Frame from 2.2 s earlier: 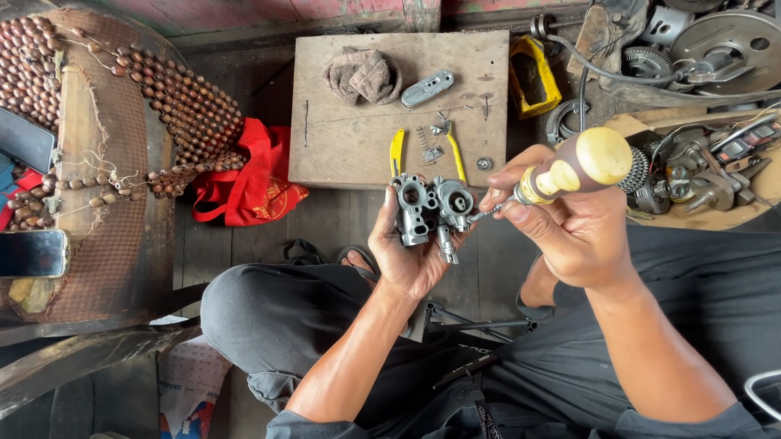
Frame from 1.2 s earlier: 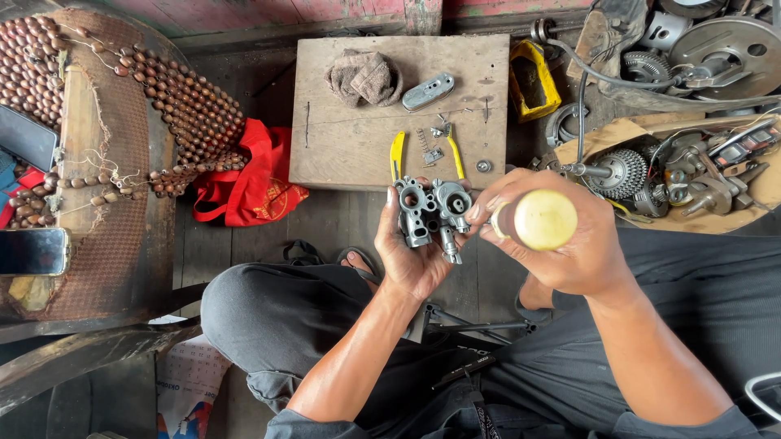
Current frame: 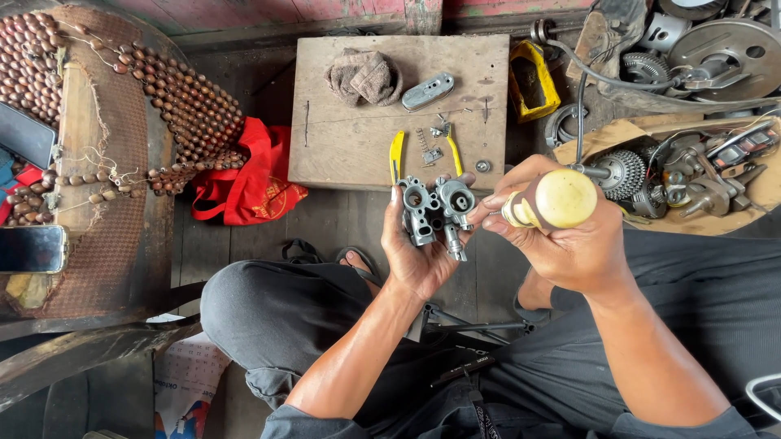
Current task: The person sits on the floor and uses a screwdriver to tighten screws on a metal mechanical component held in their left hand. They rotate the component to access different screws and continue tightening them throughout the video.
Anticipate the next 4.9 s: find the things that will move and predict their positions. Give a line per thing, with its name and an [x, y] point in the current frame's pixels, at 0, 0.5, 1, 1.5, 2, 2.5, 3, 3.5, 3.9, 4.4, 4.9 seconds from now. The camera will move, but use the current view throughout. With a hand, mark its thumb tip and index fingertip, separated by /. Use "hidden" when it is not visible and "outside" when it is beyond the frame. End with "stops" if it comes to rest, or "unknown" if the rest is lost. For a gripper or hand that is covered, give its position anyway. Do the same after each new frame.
grey metal carburetor body: [427, 215] [427, 214] [425, 214] [428, 214] [425, 213] [409, 209] stops
screwdriver with yellow and brown handle: [539, 205] [526, 201] [517, 216] [510, 209] [527, 181] [469, 169] [460, 191] [473, 199] [470, 202] [470, 203] [459, 218]
round metal carburetor cap with plunger: [458, 199] [457, 197] [455, 196] [457, 194] [455, 193] [437, 186] hidden hidden hidden [441, 183] [443, 188]
left hand: [396, 187]/[443, 181] [394, 188]/[443, 181] [392, 188]/[442, 174] [393, 186]/[442, 172] [391, 185]/[440, 170] [367, 184]/[415, 164] [371, 183]/[421, 158] [371, 182]/[422, 159] [374, 183]/[423, 161] [379, 182]/[430, 168] [381, 185]/[423, 173]
right hand: [490, 222]/[494, 205] [483, 217]/[485, 211] [474, 234]/[488, 202] [484, 213]/[481, 211] [500, 211]/[495, 192] [457, 205]/[470, 198] [460, 206]/[467, 206] [468, 207]/[473, 202] [469, 209]/[471, 200] [466, 209]/[475, 198] [462, 213]/[474, 209]

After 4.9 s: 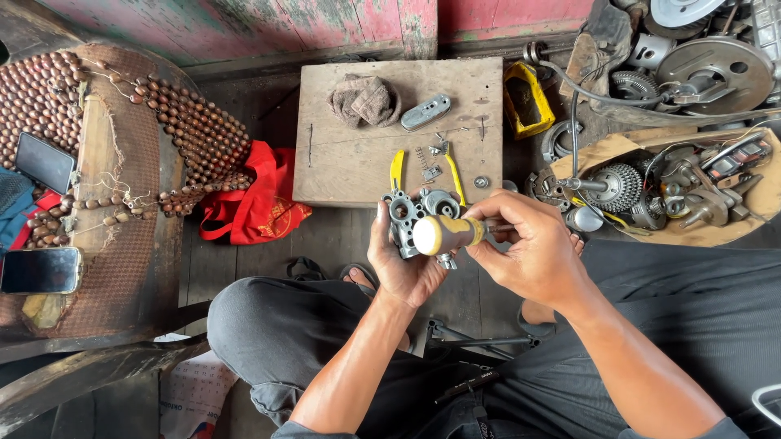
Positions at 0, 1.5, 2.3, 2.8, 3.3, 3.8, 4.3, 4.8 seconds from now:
screwdriver with yellow and brown handle: [454, 233] [462, 224] [457, 233] [457, 233] [453, 238] [454, 250] [462, 247] [465, 255]

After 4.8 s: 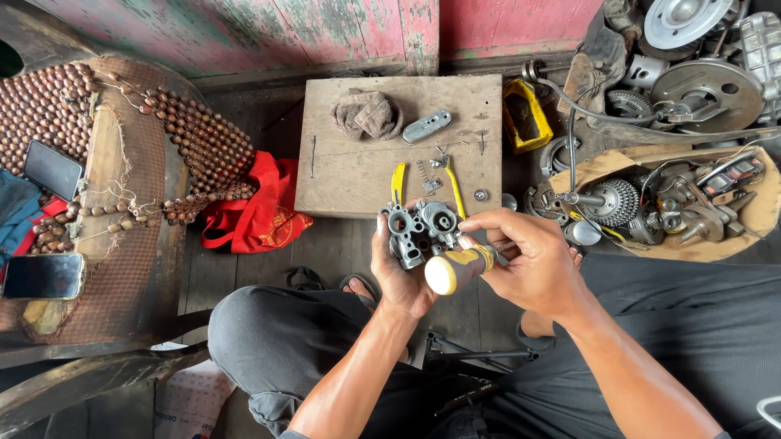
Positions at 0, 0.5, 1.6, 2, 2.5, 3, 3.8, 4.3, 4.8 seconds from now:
grey metal carburetor body: [414, 235] [375, 224] [401, 229] [418, 244] [436, 256] [444, 258] [448, 263] stops
screwdriver with yellow and brown handle: [465, 265] [542, 130] [506, 105] [511, 99] [526, 190] [516, 211] [515, 214] [505, 217] [499, 225]
round metal carburetor cap with plunger: [442, 219] [394, 200] [425, 216] [446, 234] [465, 249] [473, 254] [477, 261] stops
small metal screw: hidden [510, 145] [462, 180] stops
left hand: [379, 217]/[418, 199] [334, 209]/[378, 189] [366, 209]/[411, 183] [385, 219]/[431, 196] [403, 226]/[460, 213] [412, 228]/[468, 216] [417, 233]/[475, 221] stops
right hand: [466, 241]/[463, 230] [520, 139]/[530, 141] [506, 128]/[500, 123] [486, 139]/[475, 123] [483, 208]/[473, 193] [473, 224]/[466, 203] [471, 236]/[480, 225] [461, 240]/[470, 228] [458, 245]/[478, 235]

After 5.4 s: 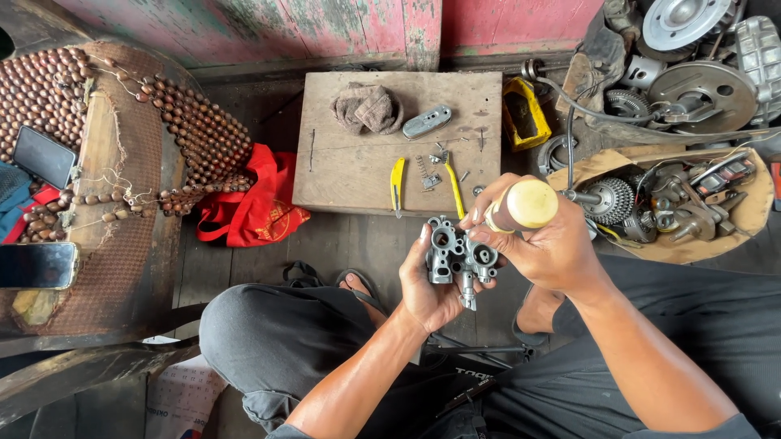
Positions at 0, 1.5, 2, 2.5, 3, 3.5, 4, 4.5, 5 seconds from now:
screwdriver with yellow and brown handle: [514, 211] [501, 207] [512, 205] [514, 210] [538, 201] [528, 193] [536, 177] [475, 213] [478, 224]
round metal carburetor cap with plunger: [482, 252] [488, 255] [486, 254] [485, 255] [486, 255] [490, 259] [486, 257] [488, 266] [491, 269]
left hand: [423, 225]/[478, 219] [431, 220]/[481, 231] [429, 223]/[483, 230] [426, 220]/[482, 231] [424, 217]/[483, 229] [427, 223]/[483, 231] [426, 225]/[486, 220] [432, 226]/[488, 225] [431, 226]/[493, 235]
right hand: [467, 232]/[486, 227] [482, 233]/[477, 225] [476, 234]/[478, 221] [474, 233]/[479, 213] [479, 233]/[479, 213] [480, 228]/[480, 204] [504, 214]/[475, 199] [472, 243]/[479, 238] [480, 254]/[490, 245]

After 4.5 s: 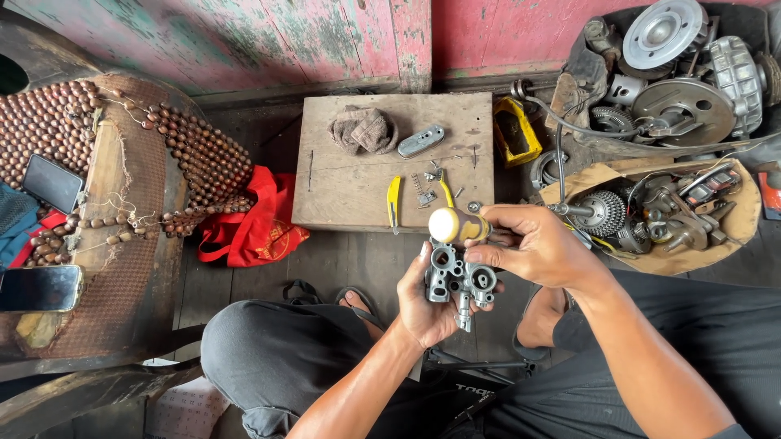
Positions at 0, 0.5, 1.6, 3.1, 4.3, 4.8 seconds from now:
right hand: [463, 256]/[470, 251] [471, 266]/[480, 257] [468, 265]/[473, 259] [469, 265]/[473, 261] [463, 280]/[466, 269] [468, 262]/[472, 260]

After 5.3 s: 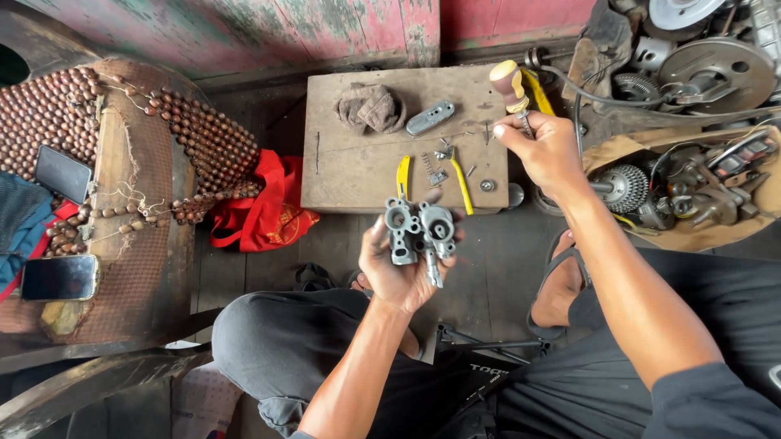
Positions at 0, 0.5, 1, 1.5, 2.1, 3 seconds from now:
grey metal carburetor body: [412, 234] [385, 232] [406, 229] [426, 225] [435, 222] [410, 208]
screwdriver with yellow and brown handle: [514, 98] [480, 138] [505, 98] [495, 163] [496, 173] [568, 83]
round metal carburetor cap with plunger: [438, 227] [407, 219] [433, 218] [455, 211] [465, 207] [496, 132]
left hand: [381, 219]/[438, 190] [357, 221]/[408, 186] [375, 213]/[428, 181] [393, 203]/[439, 180] [404, 195]/[445, 174] [370, 190]/[413, 175]
right hand: [497, 127]/[496, 123] [479, 157]/[480, 157] [502, 123]/[503, 138] [473, 233]/[508, 211] [470, 222]/[489, 211] [517, 130]/[546, 138]

